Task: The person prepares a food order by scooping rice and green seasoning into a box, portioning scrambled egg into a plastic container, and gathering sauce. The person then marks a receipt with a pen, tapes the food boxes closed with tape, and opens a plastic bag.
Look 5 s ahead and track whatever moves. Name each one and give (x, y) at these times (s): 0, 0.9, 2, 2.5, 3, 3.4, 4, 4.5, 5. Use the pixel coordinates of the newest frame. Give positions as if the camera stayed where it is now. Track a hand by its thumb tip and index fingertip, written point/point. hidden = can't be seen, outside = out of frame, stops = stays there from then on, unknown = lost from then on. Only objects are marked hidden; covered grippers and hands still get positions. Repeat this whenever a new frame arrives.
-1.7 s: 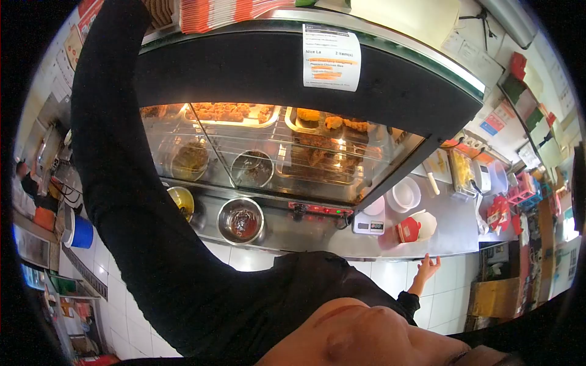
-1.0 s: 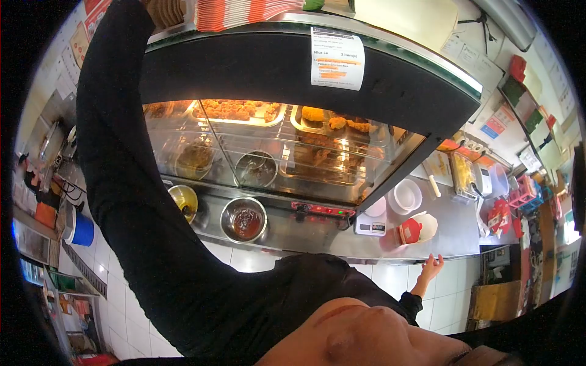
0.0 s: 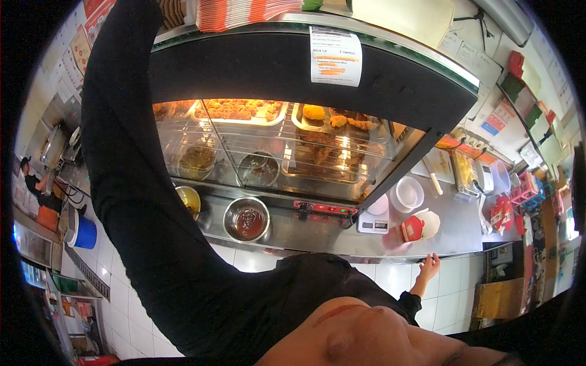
small clear plastic container: hidden hidden hidden hidden (134, 172) (447, 240) (452, 229) stops
black measuring scoop: hidden hidden hidden hidden hidden hidden (481, 186) (476, 183) (472, 175)
right hand: (429, 255)/(434, 253) (492, 203)/(503, 199) unknown

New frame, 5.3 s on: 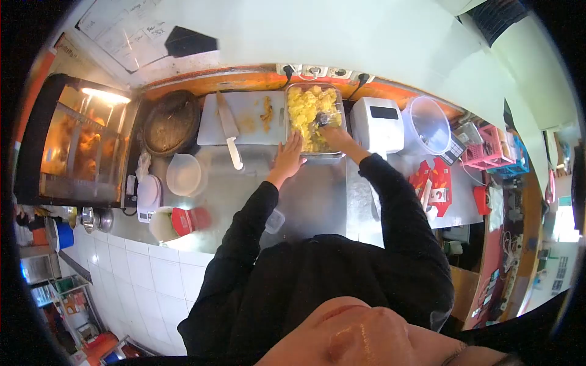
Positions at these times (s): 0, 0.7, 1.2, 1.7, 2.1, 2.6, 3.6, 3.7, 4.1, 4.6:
black measuring scoop: (322, 120) (318, 142) (321, 129) (318, 143) (323, 139) (333, 136) (274, 209) (269, 217) (269, 221) (336, 138)
right hand: (325, 137)/(323, 132) (325, 141)/(328, 146) (328, 135)/(326, 133) (325, 146)/(329, 147) (331, 136)/(335, 142) (345, 135)/(342, 141) (288, 207)/(290, 210) (284, 216)/(286, 214) (287, 223)/(286, 216) (346, 141)/(344, 142)

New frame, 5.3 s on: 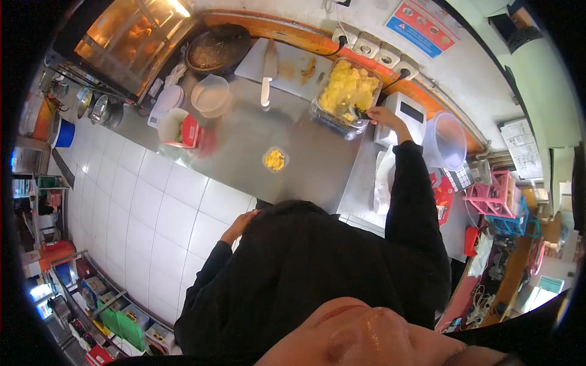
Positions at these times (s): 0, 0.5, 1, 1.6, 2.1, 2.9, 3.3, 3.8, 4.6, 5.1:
small clear plastic container: (275, 159) (275, 159) (275, 159) (275, 159) (275, 159) (266, 157) (260, 159) (308, 259) (418, 275) (452, 266)
black measuring scoop: (358, 113) (351, 110) (280, 155) (366, 110) (354, 108) (349, 112) (349, 112) (349, 112) hidden hidden
left hand: (255, 211)/(261, 213) (258, 205)/(256, 208) (253, 167)/(256, 166) (264, 207)/(267, 206) (225, 195)/(239, 206) (107, 125)/(116, 127) (140, 134)/(146, 139) (289, 234)/(292, 247) (425, 265)/(423, 276) (484, 255)/(480, 265)
right hand: (368, 112)/(368, 114) (364, 114)/(363, 118) (293, 163)/(295, 160) (372, 118)/(367, 120) (352, 112)/(356, 101) (260, 163)/(267, 135) (254, 168)/(259, 137) (299, 265)/(325, 243) (422, 305)/(440, 298) (456, 295)/(458, 291)

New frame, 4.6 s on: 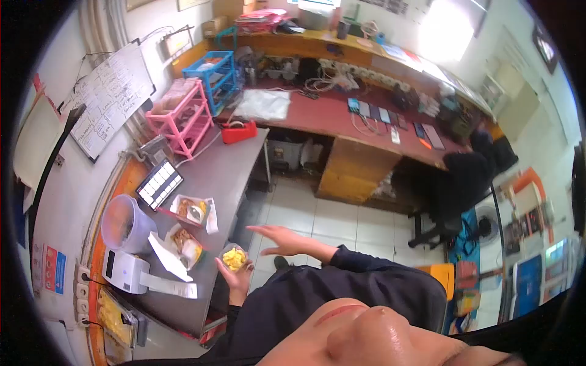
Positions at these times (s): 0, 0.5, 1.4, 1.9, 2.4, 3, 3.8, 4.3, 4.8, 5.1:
small clear plastic container: (234, 259) (235, 186) (243, 107) (253, 97) (255, 95) (255, 98) (252, 105) (252, 103) (256, 90) (255, 96)
left hand: (215, 258)/(237, 249) (225, 129)/(244, 125) (231, 112)/(240, 116) (241, 100)/(250, 107) (244, 98)/(252, 104) (244, 103)/(253, 106) (241, 110)/(250, 114) (240, 107)/(249, 111) (245, 93)/(254, 94) (244, 100)/(252, 100)
right hand: (265, 254)/(252, 226) (295, 143)/(291, 140) (272, 54)/(272, 53) (276, 57)/(275, 57) (277, 56)/(277, 56) (278, 56)/(277, 56) (278, 56)/(278, 56) (279, 54)/(278, 55) (273, 70)/(274, 70) (264, 85)/(264, 82)

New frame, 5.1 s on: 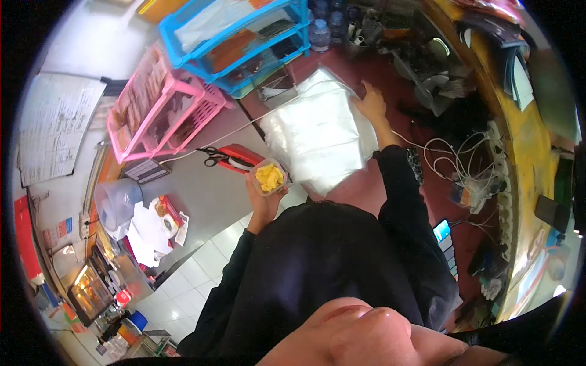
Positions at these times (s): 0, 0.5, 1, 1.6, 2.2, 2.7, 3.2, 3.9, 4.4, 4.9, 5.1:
small clear plastic container: (269, 178) (200, 225) (163, 308) (152, 319) (148, 329) (134, 325) (123, 309) (124, 274) stops
clear plastic lid: (355, 94) (200, 221) (161, 308) (151, 320) (148, 330) (133, 325) (123, 309) (124, 273) stops
red and white paper food box: (122, 298) (122, 298) (122, 298) (122, 298) (122, 298) (122, 298) (122, 298) (122, 298) (122, 298) (128, 289) (129, 289)
left hand: (245, 173)/(271, 163) (180, 237)/(193, 211) (167, 314)/(162, 298) (155, 328)/(150, 316) (150, 332)/(147, 327) (134, 325)/(133, 319) (120, 310)/(123, 306) (113, 316)/(113, 315) (107, 319)/(108, 317) (112, 315)/(111, 311) (111, 313)/(111, 309)
right hand: (354, 94)/(365, 84) (202, 209)/(200, 197) (154, 308)/(155, 303) (146, 320)/(145, 314) (144, 331)/(142, 328) (130, 327)/(127, 324) (117, 307)/(122, 305) (119, 269)/(121, 266) (115, 293)/(114, 286) (120, 293)/(121, 288) (121, 294)/(123, 290)

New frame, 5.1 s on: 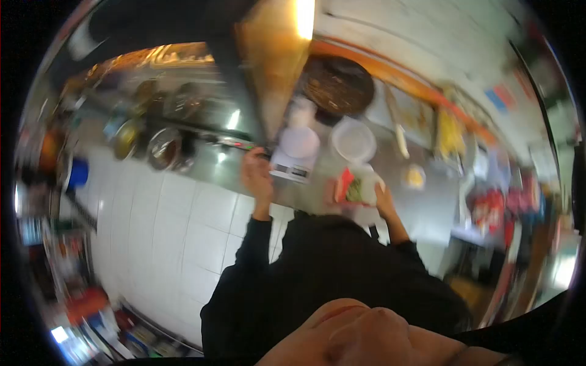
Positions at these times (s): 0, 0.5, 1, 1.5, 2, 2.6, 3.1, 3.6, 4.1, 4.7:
red and white paper food box: (358, 188) (394, 167) (391, 137) (391, 137) hidden hidden hidden hidden hidden hidden
left hand: (248, 158)/(261, 151) (352, 183)/(355, 184) (444, 254)/(440, 255) (421, 263)/(415, 263) (422, 337)/(419, 340) (384, 345)/(386, 343) outside outside outside outside
right hand: (376, 183)/(371, 181) (419, 180)/(420, 174) (442, 264)/(441, 259) (451, 298)/(451, 298) (338, 319)/(336, 317) (334, 349)/(332, 346) outside outside outside outside

